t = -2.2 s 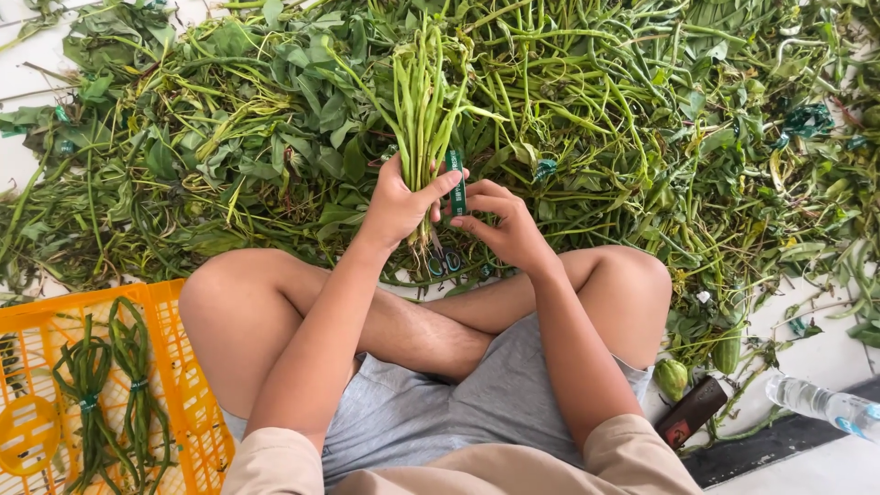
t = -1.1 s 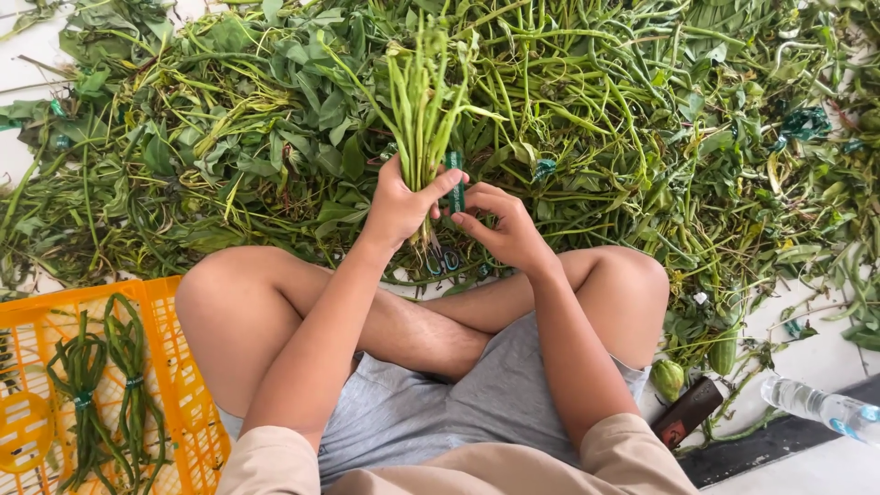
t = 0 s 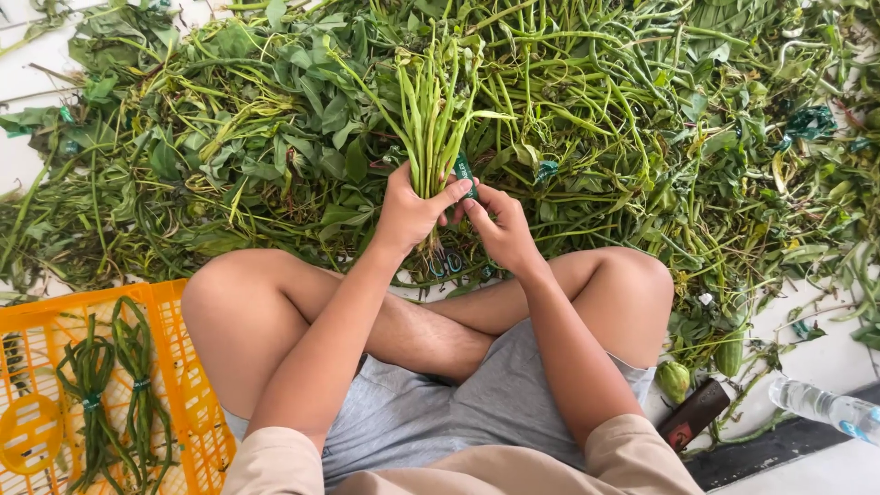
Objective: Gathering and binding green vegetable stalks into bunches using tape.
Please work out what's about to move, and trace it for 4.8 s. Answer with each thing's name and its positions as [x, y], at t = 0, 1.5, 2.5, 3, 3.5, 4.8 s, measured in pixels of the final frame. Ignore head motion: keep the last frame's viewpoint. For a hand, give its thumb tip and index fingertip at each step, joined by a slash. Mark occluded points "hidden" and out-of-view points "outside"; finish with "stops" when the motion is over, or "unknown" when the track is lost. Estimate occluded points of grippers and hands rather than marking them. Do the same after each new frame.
bunch of green stalks: [430, 144] [428, 146] [423, 147] [422, 146] [416, 150] [429, 163]
right hand: [464, 203]/[460, 220] [467, 204]/[465, 224] [466, 200]/[463, 218] [471, 195]/[465, 218] [463, 196]/[465, 177] [473, 194]/[476, 200]

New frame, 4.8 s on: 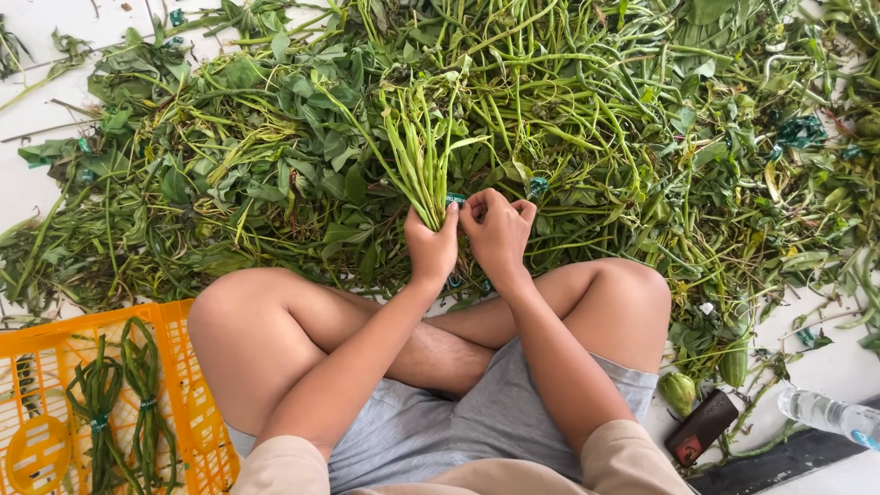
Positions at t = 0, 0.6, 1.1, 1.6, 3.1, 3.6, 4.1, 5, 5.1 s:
bunch of green stalks: [424, 179] [423, 180] [407, 172] [418, 177] [415, 180] [412, 181] [413, 181] [409, 169] [408, 167]
left hand: [452, 207]/[440, 198] [451, 206]/[438, 196] [444, 192]/[427, 182] [450, 201]/[434, 190] [446, 208]/[431, 197] [441, 208]/[423, 196] [440, 211]/[421, 197] [443, 196]/[424, 185] [443, 195]/[424, 183]
right hand: [468, 207]/[471, 213] [470, 205]/[474, 211] [478, 196]/[472, 190] [470, 197]/[469, 199] [462, 204]/[465, 211] [462, 203]/[462, 211] [459, 213]/[461, 215] [471, 200]/[472, 204] [472, 199]/[472, 203]

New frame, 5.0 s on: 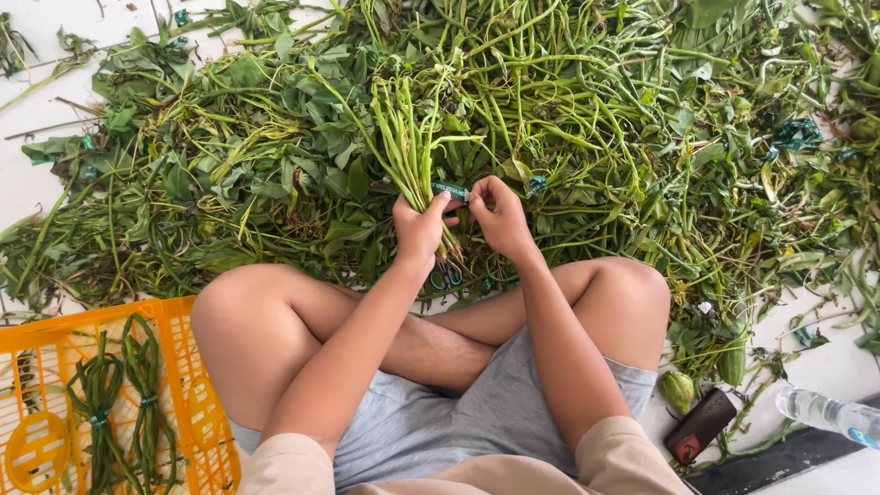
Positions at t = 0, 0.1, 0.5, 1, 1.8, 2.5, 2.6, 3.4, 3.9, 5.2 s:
bunch of green stalks: [411, 168] [410, 165] [401, 166] [376, 156] [455, 170] [466, 172] [467, 171] [475, 165] [476, 160] [476, 141]
roll of green tape: [450, 193] [450, 190] [448, 185] [439, 172] [467, 222] [464, 226] [465, 227] [466, 244] [467, 252] hidden
left hand: [445, 194]/[426, 184] [445, 193]/[426, 181] [441, 186]/[428, 185] [411, 175]/[393, 181] [448, 231]/[436, 176] [453, 235]/[441, 201] [456, 234]/[442, 201] [458, 241]/[452, 217] [456, 215]/[440, 207] [463, 216]/[444, 187]
right hand: [473, 198]/[473, 203] [473, 197]/[474, 202] [479, 192]/[477, 196] [519, 185]/[518, 190] [497, 223]/[497, 228] [475, 225]/[473, 233] [472, 223]/[468, 232] [466, 215]/[455, 218] [465, 210]/[449, 201] [434, 228]/[433, 218]

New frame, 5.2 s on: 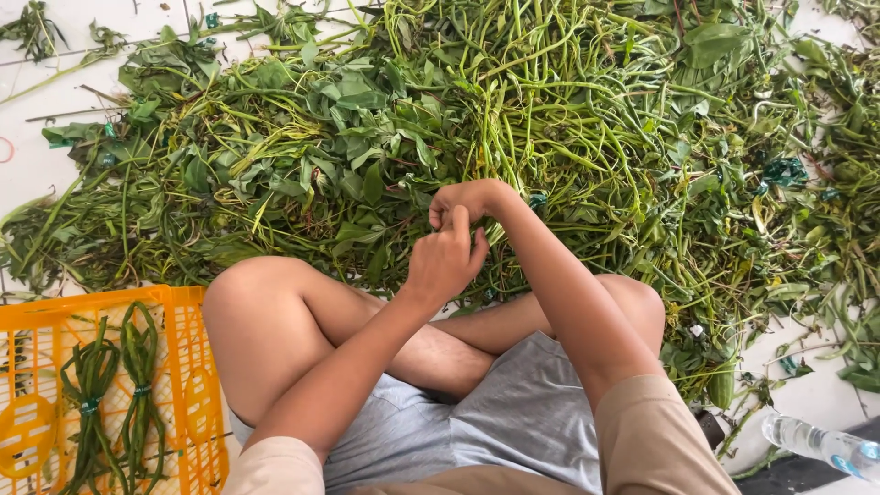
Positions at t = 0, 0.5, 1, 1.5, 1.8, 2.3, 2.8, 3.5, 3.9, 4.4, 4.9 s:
bunch of green stalks: [492, 159] [489, 161] [494, 156] [491, 141] [489, 171] [487, 183] [476, 187] [458, 177] [455, 174] [451, 168] [451, 168]
roll of green tape: hidden [408, 199] [422, 166] [459, 186] [488, 220] [478, 241] [473, 248] [467, 216] [464, 213] [456, 208] [457, 216]
scissors: [466, 274] [466, 274] [466, 274] [466, 274] [466, 274] [466, 274] [466, 274] [466, 274] [466, 274] [455, 262] [504, 272]
left hand: [475, 230]/[458, 201] [450, 215]/[428, 206] [463, 216]/[430, 207] [442, 194]/[420, 204] [458, 219]/[435, 210] [455, 205]/[448, 219] [465, 214]/[445, 228] [445, 186]/[447, 205] [442, 182]/[446, 203] [455, 196]/[432, 196] [456, 207]/[425, 195]
right hand: [442, 240]/[441, 231] [408, 187]/[423, 174] [417, 141]/[444, 143] [474, 159]/[493, 167] [512, 203]/[518, 198] [485, 234]/[475, 234] [479, 245]/[469, 242] [488, 220]/[482, 205] [453, 288]/[476, 300] [448, 284]/[465, 288] [487, 301]/[491, 303]

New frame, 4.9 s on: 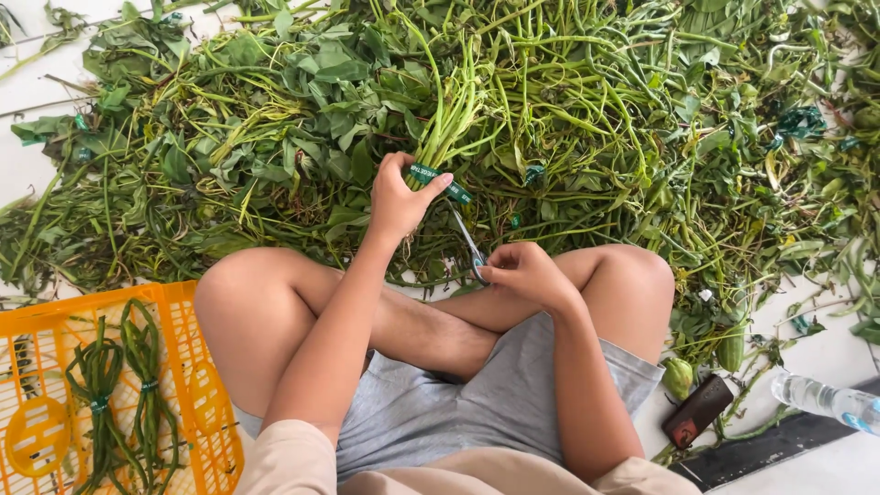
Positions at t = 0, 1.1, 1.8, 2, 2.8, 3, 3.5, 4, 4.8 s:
bunch of green stalks: [441, 139] [441, 143] [445, 143] [444, 143] [447, 143] [436, 147] [477, 123] [420, 205] outside
roll of green tape: [451, 190] [458, 201] [467, 200] [466, 200] [454, 228] stops
scissors: [473, 253] [462, 253] [455, 234] [453, 233] [461, 242] [460, 248] [430, 255] stops
left hand: [448, 181]/[416, 169] [434, 158]/[423, 178] [440, 165]/[425, 187] [440, 164]/[426, 188] [442, 178]/[407, 174] [423, 183]/[395, 178] [465, 188]/[443, 169] [437, 235]/[414, 198] outside
right hand: [484, 277]/[489, 279] [476, 249]/[455, 283] [465, 233]/[440, 262] [463, 231]/[437, 261] [456, 247]/[454, 270] [462, 267]/[477, 277] [470, 231]/[452, 205] [447, 221]/[436, 195] [431, 270]/[420, 255]

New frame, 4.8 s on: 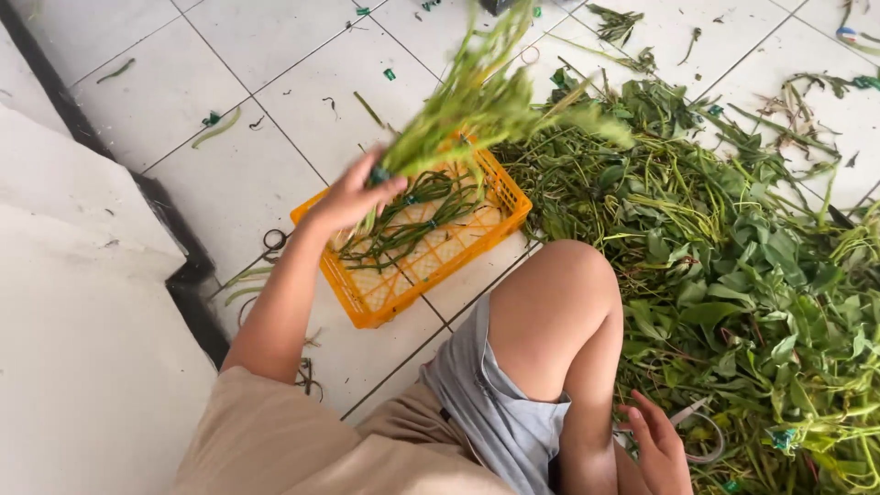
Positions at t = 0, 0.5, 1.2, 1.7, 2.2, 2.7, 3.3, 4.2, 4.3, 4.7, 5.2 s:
bunch of green stalks: [447, 121] [701, 261] stops
orange plastic crate: [413, 230] [413, 230] [414, 217] [424, 213] [722, 243] stops
long thin green stalk: hidden hidden hidden hidden hidden hidden outside outside outside [879, 453] outside
left hand: [404, 178]/[407, 157] [425, 246]/[412, 229] [468, 270]/[465, 259] [475, 266]/[466, 258] [489, 219]/[490, 209] [845, 371]/[853, 348] [875, 415]/outside [873, 327]/[863, 313] outside [870, 404]/[875, 404] [876, 289]/[861, 321]
right hand: [634, 416]/[634, 396] [622, 421]/[623, 405] [611, 409]/[614, 394] [601, 398]/[606, 385] [609, 384]/[608, 364] [841, 404]/[842, 382] outside outside outside outside [879, 481]/[829, 469]

